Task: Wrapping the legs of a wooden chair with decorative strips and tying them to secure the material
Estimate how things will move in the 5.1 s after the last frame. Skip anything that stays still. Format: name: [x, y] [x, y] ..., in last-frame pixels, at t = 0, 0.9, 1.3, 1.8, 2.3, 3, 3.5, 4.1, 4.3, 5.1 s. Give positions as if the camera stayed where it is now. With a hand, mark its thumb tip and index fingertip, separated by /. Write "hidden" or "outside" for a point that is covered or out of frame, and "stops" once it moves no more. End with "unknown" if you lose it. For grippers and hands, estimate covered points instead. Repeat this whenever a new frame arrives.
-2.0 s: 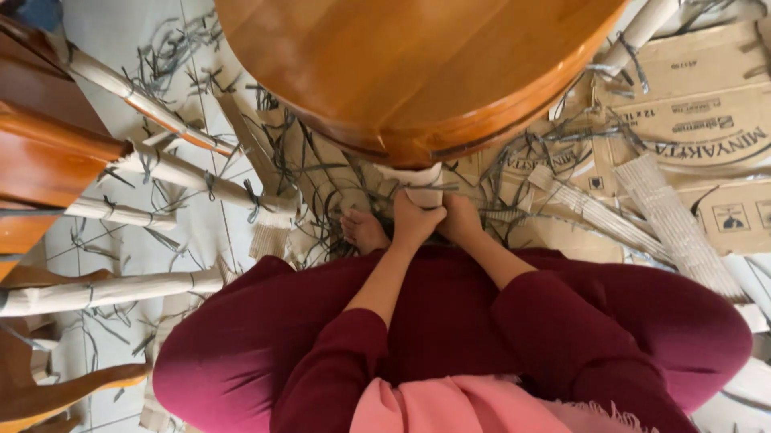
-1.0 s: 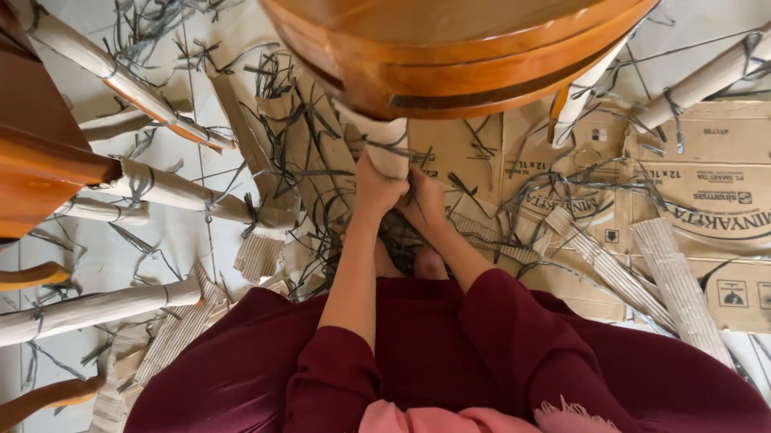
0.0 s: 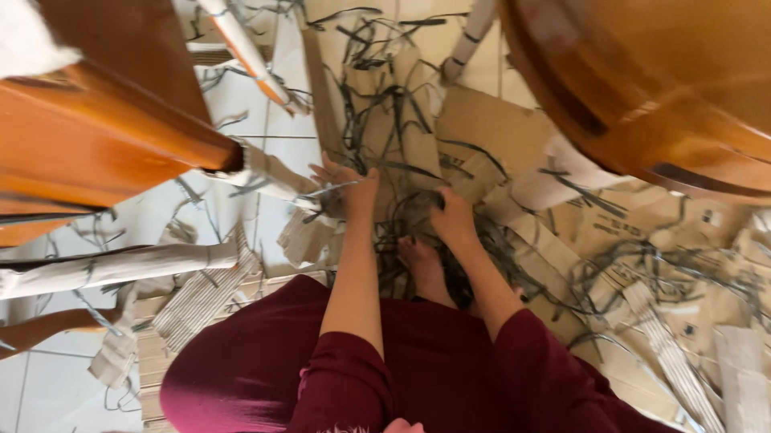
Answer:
bundle of corrugated cardboard strips and ties: [379, 126] [409, 106] [508, 126] [741, 270] [758, 314] outside outside outside outside outside
left hand: [374, 173]/[322, 154] [408, 204]/[413, 192] [483, 269]/[475, 260] [586, 424]/[605, 402] [702, 425]/[691, 404] outside outside outside outside outside
right hand: [429, 203]/[435, 188] [382, 227]/[419, 195] [486, 248]/[490, 249] outside/[711, 426] outside outside outside outside outside outside

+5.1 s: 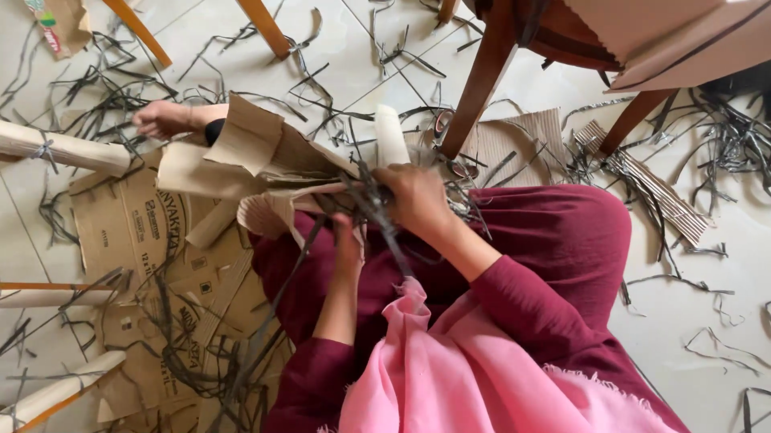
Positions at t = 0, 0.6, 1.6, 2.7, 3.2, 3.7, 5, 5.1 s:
bundle of corrugated cardboard strips and ties: [277, 162] [168, 165] [263, 125] [291, 138] [300, 143] stops
curved cardboard wrapping strip: hidden hidden hidden [310, 140] [328, 146] [333, 147] [370, 150] [392, 152]
left hand: [335, 213]/[349, 185] [423, 214]/[404, 195] [313, 178]/[293, 173] [340, 194]/[330, 174] [370, 215]/[346, 186] [371, 212]/[346, 190] [366, 196]/[354, 183] [385, 208]/[376, 191]
right hand: [382, 193]/[374, 179] [294, 124]/[298, 137] [346, 137]/[349, 126] [330, 166]/[339, 148] [363, 199]/[371, 182] [361, 195]/[368, 181] [395, 200]/[394, 161] [412, 182]/[401, 155]

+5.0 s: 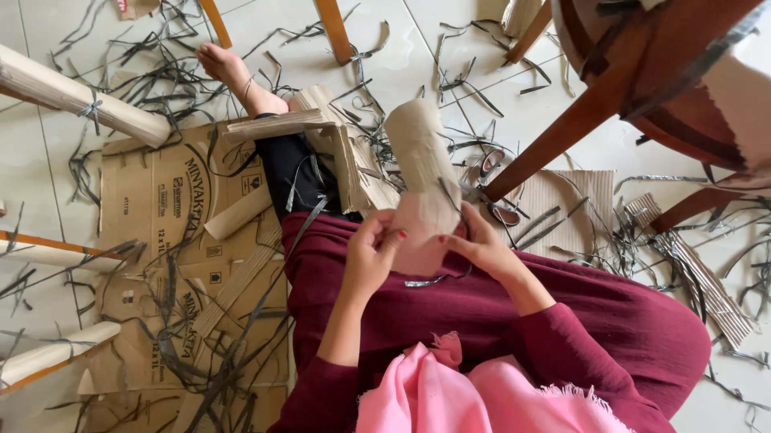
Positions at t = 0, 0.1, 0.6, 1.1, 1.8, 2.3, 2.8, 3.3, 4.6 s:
curved cardboard wrapping strip: [424, 186] [448, 194] [489, 212] [565, 227] [554, 152] [539, 157] [542, 157] [544, 152] [594, 210]
black plastic tie string: hidden hidden hidden hidden hidden hidden [466, 191] [445, 201] [515, 251]
left hand: [411, 234]/[400, 216] [427, 250]/[421, 230] [473, 227]/[464, 207] [539, 211]/[540, 201] [554, 154]/[529, 136] [490, 200]/[490, 177] [502, 228]/[476, 197] [438, 232]/[446, 215] [490, 250]/[493, 249]
right hand: [439, 244]/[444, 201] [463, 230]/[455, 199] [488, 237]/[485, 235] [561, 250]/[550, 206] [563, 169]/[615, 149] [525, 172]/[552, 153] [530, 169]/[557, 148] [521, 164]/[552, 139] [539, 222]/[559, 204]

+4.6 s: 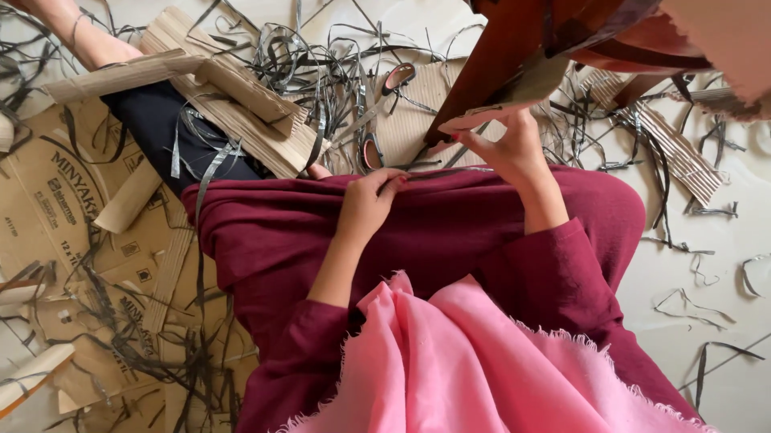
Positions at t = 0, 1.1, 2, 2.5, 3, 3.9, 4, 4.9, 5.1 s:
curved cardboard wrapping strip: [500, 106] [493, 79] [479, 88] [485, 88] [488, 83] [494, 76] stops
black plastic tie string: [434, 172] [488, 98] [474, 89] [477, 74] [476, 69] [475, 106] [476, 110] [479, 93] [468, 94]
left hand: [406, 179]/[410, 176] [479, 97]/[469, 90] [451, 70]/[443, 65] [463, 63]/[461, 56] [454, 69]/[445, 60] [464, 113]/[486, 110] [467, 122]/[493, 131] [466, 78]/[472, 81] [463, 87]/[462, 75]
right hand: [446, 135]/[466, 106] [504, 93]/[511, 92] [526, 81]/[511, 99] [461, 87]/[481, 59] [473, 80]/[529, 88] [480, 95]/[477, 97] [477, 107]/[472, 101] [472, 115]/[469, 104] [467, 119]/[464, 106]

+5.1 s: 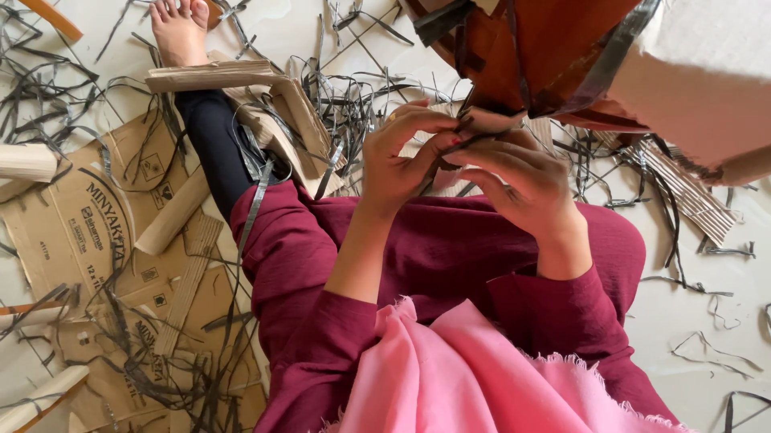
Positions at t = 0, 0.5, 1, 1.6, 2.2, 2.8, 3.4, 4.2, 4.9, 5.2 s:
curved cardboard wrapping strip: [488, 124] [488, 124] [488, 124] [488, 124] [488, 124] [487, 133] [477, 138] [476, 138] [491, 125] [491, 125]
black plastic tie string: [460, 142] [462, 145] [468, 147] [454, 154] [485, 171] [492, 169] [435, 135] [498, 155] [472, 154] [469, 155]
left hand: [456, 135]/[455, 125] [459, 138]/[457, 131] [452, 169]/[468, 141] [440, 153]/[454, 156] [474, 168]/[499, 166] [465, 125]/[489, 126] [396, 155]/[412, 167] [444, 148]/[443, 122] [462, 103]/[451, 110] [453, 101]/[444, 108]
right hand: [459, 165]/[455, 154] [467, 145]/[472, 139] [468, 138]/[474, 130] [467, 143]/[469, 141] [498, 161]/[476, 167] [492, 185]/[481, 180] [490, 146]/[480, 144] [481, 151]/[479, 153] [483, 151]/[467, 154] [481, 153]/[465, 156]

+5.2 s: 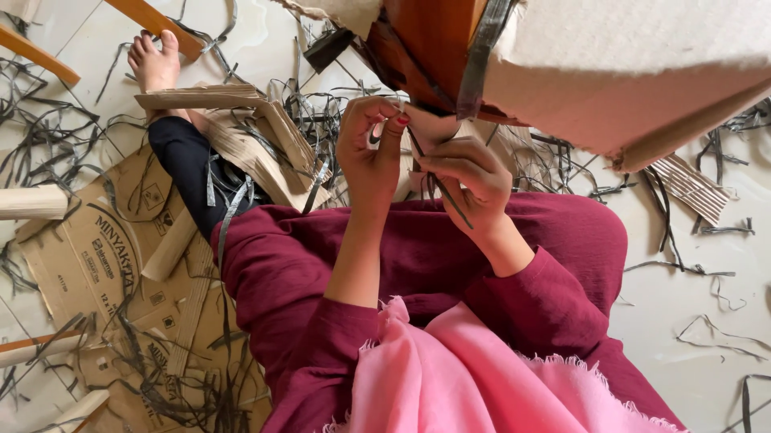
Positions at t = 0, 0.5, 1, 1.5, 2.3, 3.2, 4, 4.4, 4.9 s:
black plastic tie string: [425, 159] [439, 161] [437, 153] [428, 161] [421, 143] [408, 151] [423, 139] [435, 141] [449, 150]
left hand: [404, 109]/[397, 117] [418, 137]/[423, 137] [429, 141]/[436, 143] [440, 152]/[443, 149] [413, 127]/[406, 118] [383, 164]/[391, 165] [402, 161]/[401, 147] [433, 156]/[425, 156] [431, 144]/[440, 144]
right hand: [434, 157]/[419, 160] [430, 160]/[431, 161] [436, 163]/[444, 171] [442, 154]/[431, 165] [449, 148]/[427, 144] [430, 152]/[422, 158] [463, 119]/[465, 129] [463, 121]/[464, 134] [453, 171]/[446, 184]

